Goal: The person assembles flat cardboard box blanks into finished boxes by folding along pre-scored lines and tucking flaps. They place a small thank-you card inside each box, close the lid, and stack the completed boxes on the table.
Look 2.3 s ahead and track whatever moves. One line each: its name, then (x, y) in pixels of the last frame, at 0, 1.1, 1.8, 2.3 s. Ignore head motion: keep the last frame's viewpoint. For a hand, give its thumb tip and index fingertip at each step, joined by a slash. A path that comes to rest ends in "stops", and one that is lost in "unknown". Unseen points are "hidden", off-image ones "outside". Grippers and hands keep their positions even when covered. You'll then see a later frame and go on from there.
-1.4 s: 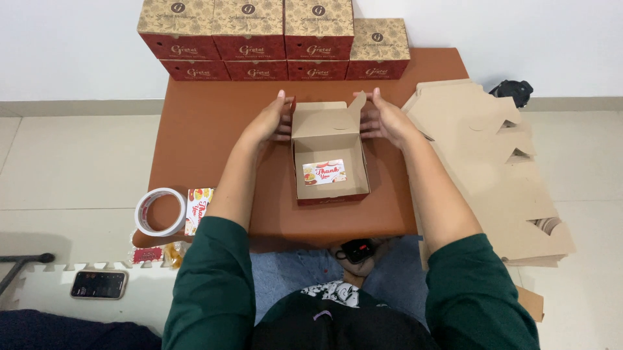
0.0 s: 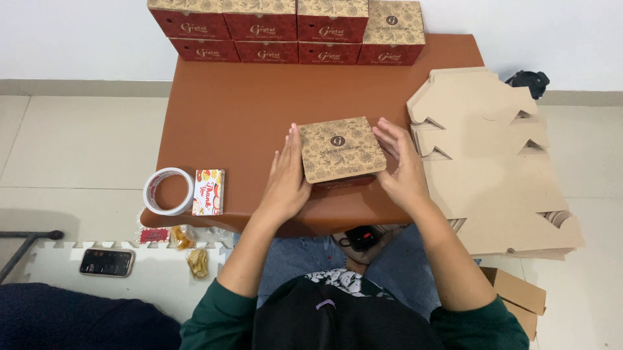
left hand: (306, 180)/(295, 126) (306, 178)/(310, 174) (306, 178)/(313, 174) (307, 179)/(313, 168)
right hand: (375, 164)/(379, 124) (375, 173)/(369, 170) (378, 174)/(371, 172) (376, 179)/(369, 174)

